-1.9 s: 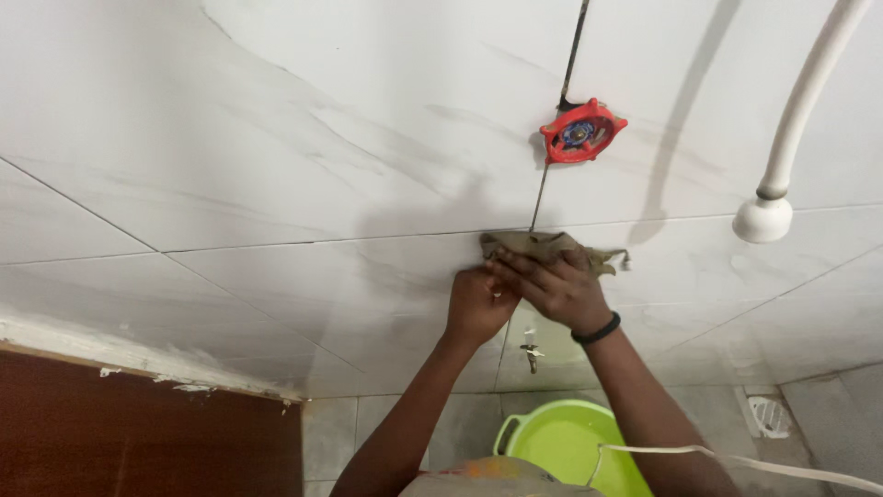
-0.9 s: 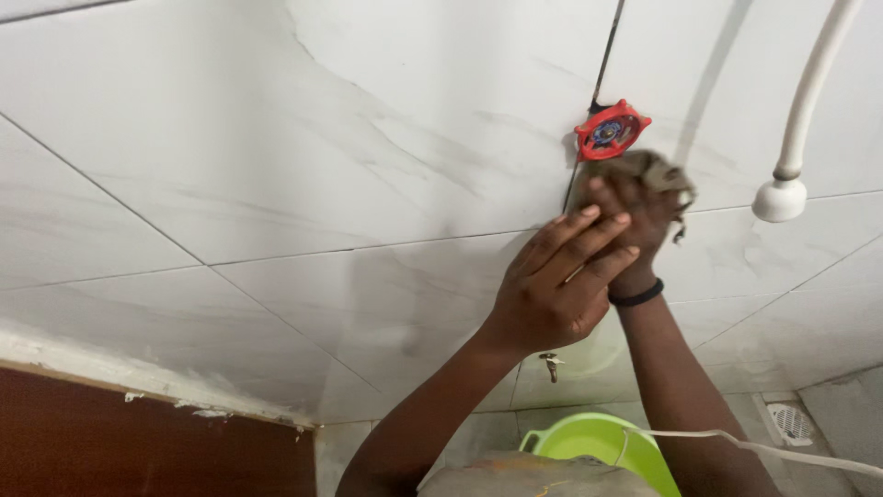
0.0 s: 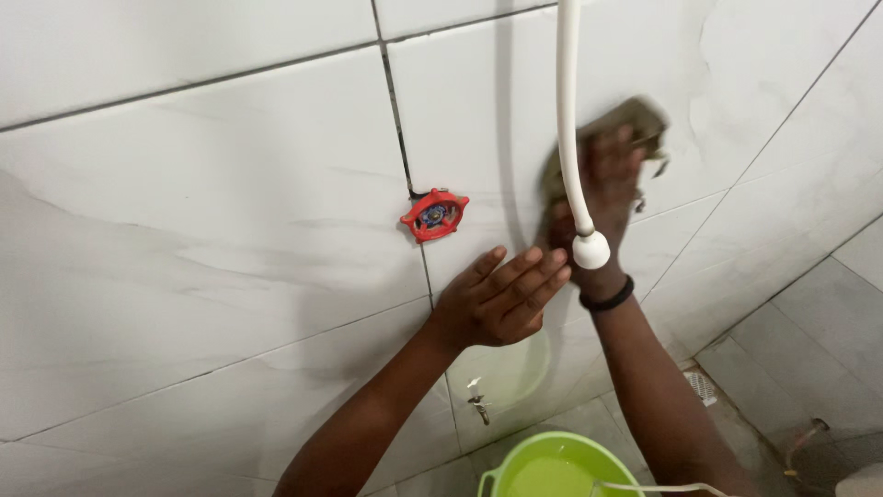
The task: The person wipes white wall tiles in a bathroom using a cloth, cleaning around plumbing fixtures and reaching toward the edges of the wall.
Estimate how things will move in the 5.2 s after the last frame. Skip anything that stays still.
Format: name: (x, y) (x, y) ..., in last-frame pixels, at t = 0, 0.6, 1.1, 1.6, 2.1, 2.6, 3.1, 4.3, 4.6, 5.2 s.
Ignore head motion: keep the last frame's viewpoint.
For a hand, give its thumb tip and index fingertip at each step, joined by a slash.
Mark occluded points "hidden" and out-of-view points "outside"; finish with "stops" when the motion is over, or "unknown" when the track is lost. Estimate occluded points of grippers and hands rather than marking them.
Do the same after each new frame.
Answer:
olive green cleaning cloth: (608, 148) (520, 203) (520, 135) (612, 52) (519, 193) (719, 12) (770, 151) (378, 333) (404, 322) (486, 295)
left hand: (537, 294)/(566, 265) (526, 276)/(552, 251) (493, 247)/(501, 224) (482, 246)/(482, 209) (579, 249)/(590, 201) (733, 111)/(750, 67) (746, 230)/(726, 220) (431, 357)/(380, 338) (448, 361)/(392, 329) (493, 332)/(504, 297)
right hand: (558, 198)/(569, 153) (481, 247)/(469, 212) (476, 178)/(459, 146) (545, 84)/(535, 33) (487, 220)/(517, 182) (701, 118)/(693, 71) (664, 212)/(666, 192) (374, 374)/(353, 350) (405, 350)/(392, 329) (458, 309)/(477, 289)

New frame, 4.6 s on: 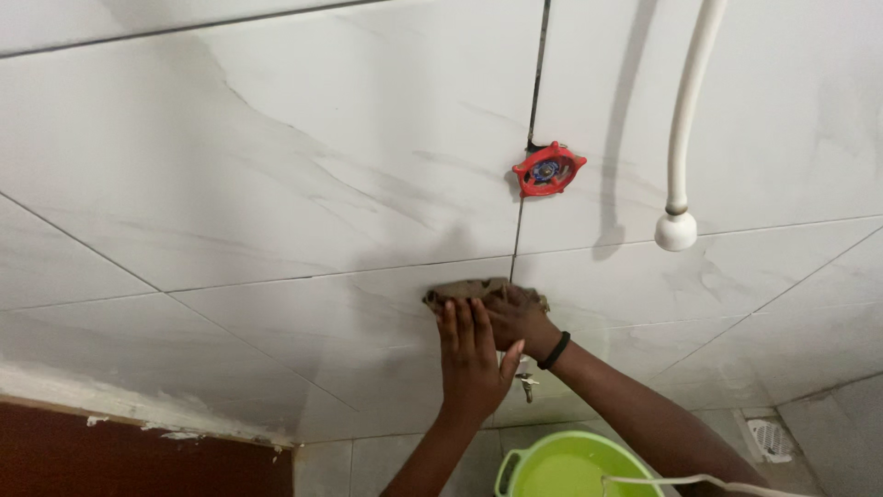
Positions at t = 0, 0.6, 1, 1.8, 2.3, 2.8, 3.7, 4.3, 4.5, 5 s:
olive green cleaning cloth: (483, 295) (572, 288) (497, 230) (437, 366) (500, 354) (569, 299) (634, 254) (644, 241) (730, 213) (821, 236)
left hand: (521, 342)/(474, 298) (574, 325)/(595, 292) (516, 272)/(500, 226) (429, 357)/(413, 337) (493, 341)/(500, 337) (513, 298)/(512, 280) (583, 273)/(583, 269) (602, 262)/(612, 249) (649, 286)/(676, 265) (775, 299)/(808, 260)
right hand: (477, 323)/(468, 301) (538, 297)/(563, 280) (457, 270)/(467, 235) (446, 368)/(431, 362) (504, 360)/(512, 322) (574, 298)/(585, 295) (574, 272)/(602, 246) (595, 266)/(598, 249) (645, 245)/(654, 232) (692, 270)/(703, 260)

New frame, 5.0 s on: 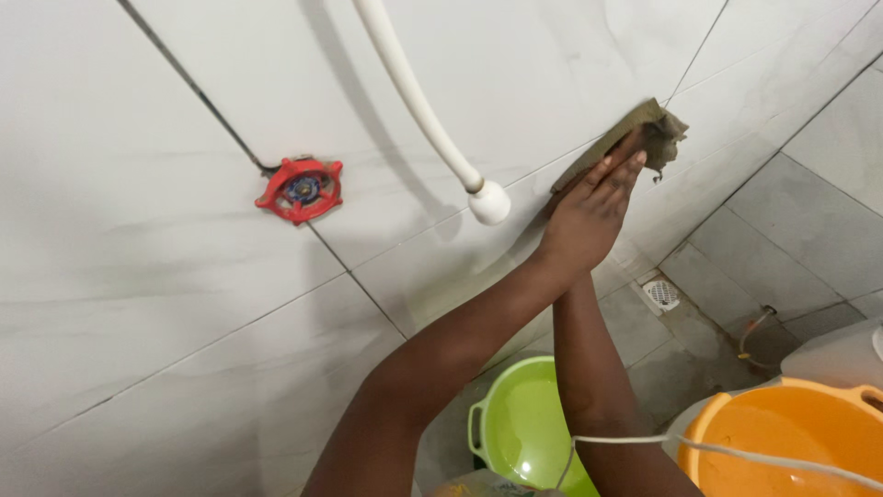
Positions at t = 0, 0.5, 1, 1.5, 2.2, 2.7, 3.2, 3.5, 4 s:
olive green cleaning cloth: (635, 139) (608, 222) (501, 272) (506, 210) (435, 311) (441, 337) (435, 356) (442, 347) (440, 318)
left hand: (615, 210)/(631, 165) (596, 251)/(601, 219) (507, 332)/(495, 304) (514, 315)/(500, 257) (414, 361)/(389, 332) (408, 339)/(401, 318) (415, 337)/(417, 333) (415, 340)/(407, 336) (423, 353)/(406, 314)
right hand: (544, 204)/(550, 191) (536, 275)/(539, 266) (488, 254)/(491, 242) (413, 287)/(405, 281) (427, 348)/(419, 343) (461, 307)/(441, 303) (456, 362)/(447, 316) (469, 337)/(467, 335) (441, 310)/(448, 298)

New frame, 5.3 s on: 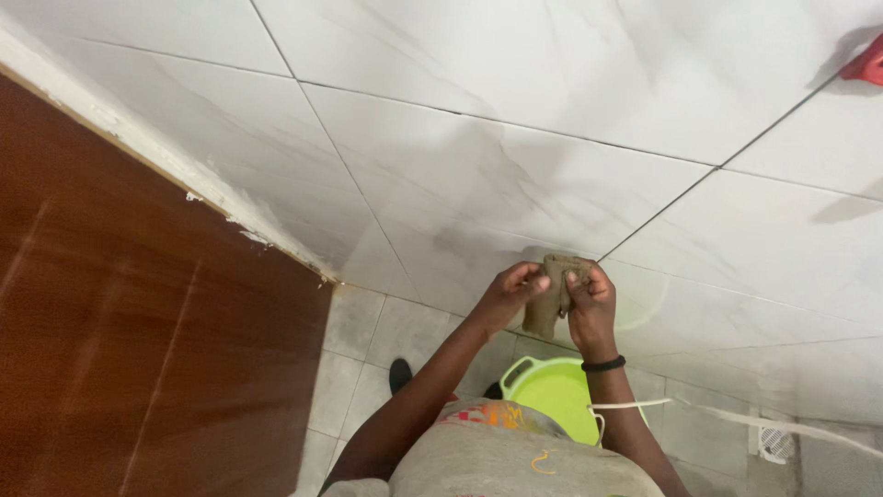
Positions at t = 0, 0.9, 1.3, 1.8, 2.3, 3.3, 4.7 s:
olive green cleaning cloth: (555, 290) (673, 255) (654, 203) (648, 191) (509, 155) (273, 164) (521, 210)
left hand: (547, 279)/(550, 272) (620, 289)/(605, 239) (627, 275)/(613, 210) (625, 272)/(609, 201) (495, 224)/(478, 167) (289, 195)/(310, 187) (494, 281)/(500, 226)
right hand: (570, 275)/(566, 264) (684, 262)/(715, 258) (650, 193)/(667, 192) (651, 180)/(661, 186) (492, 156)/(503, 150) (276, 187)/(266, 172) (506, 224)/(526, 205)

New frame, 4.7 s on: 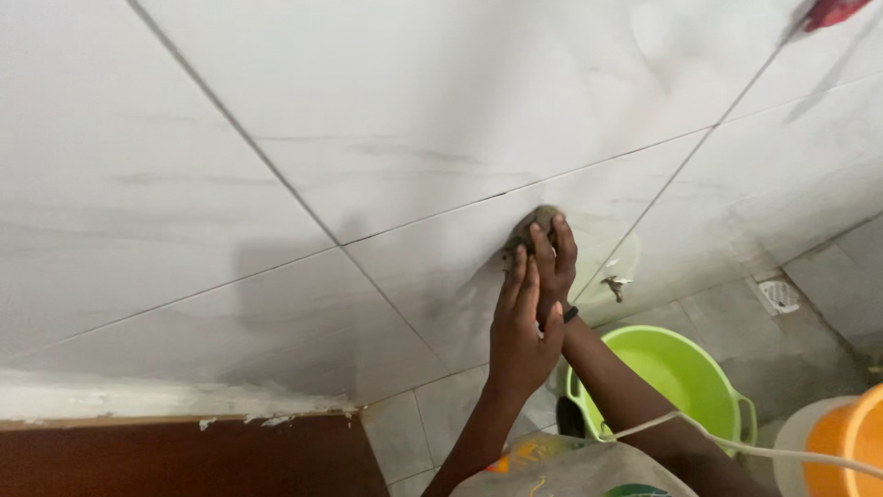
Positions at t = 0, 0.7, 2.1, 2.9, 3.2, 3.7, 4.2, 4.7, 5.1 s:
olive green cleaning cloth: (533, 232) (677, 198) (454, 278) (438, 288) (466, 262) (422, 312) (360, 303) (345, 274) (342, 326)
left hand: (556, 307)/(530, 257) (687, 294)/(677, 227) (424, 313)/(414, 300) (417, 344)/(422, 325) (477, 311)/(476, 280) (422, 341)/(426, 323) (380, 318)/(405, 293) (356, 332)/(364, 288) (359, 335)/(373, 315)
right hand: (524, 249)/(536, 226) (671, 248)/(669, 220) (444, 289)/(461, 271) (446, 298)/(445, 287) (460, 274)/(453, 271) (433, 312)/(424, 304) (371, 316)/(348, 312) (345, 278)/(336, 274) (352, 339)/(334, 334)

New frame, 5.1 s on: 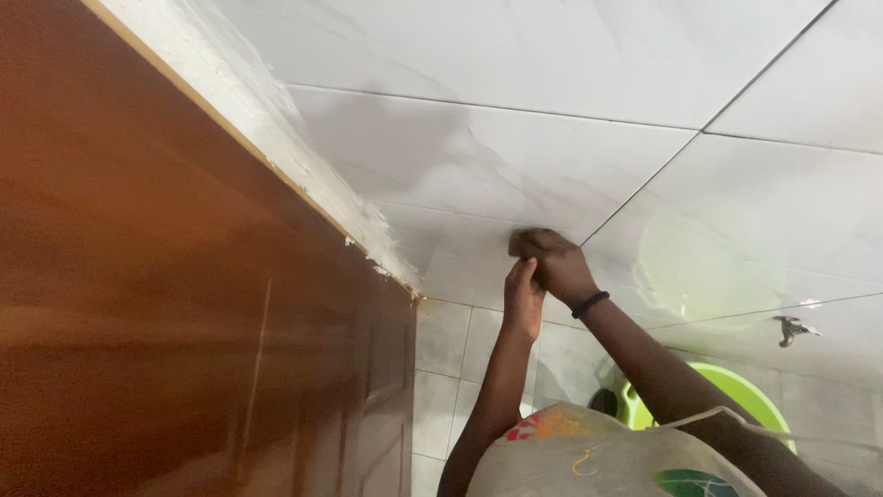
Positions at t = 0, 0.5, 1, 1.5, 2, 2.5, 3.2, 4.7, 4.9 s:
olive green cleaning cloth: (526, 243) (566, 201) (530, 245) (638, 322) (764, 357) (875, 303) outside outside outside
left hand: (531, 259)/(540, 248) (598, 266)/(558, 219) (544, 272)/(534, 256) (631, 294)/(634, 279) (716, 337)/(726, 333) (781, 315)/(780, 305) outside outside outside
right hand: (527, 259)/(515, 246) (574, 209)/(576, 176) (535, 259)/(521, 243) (646, 313)/(641, 292) (738, 372)/(761, 348) (862, 298)/outside outside outside outside

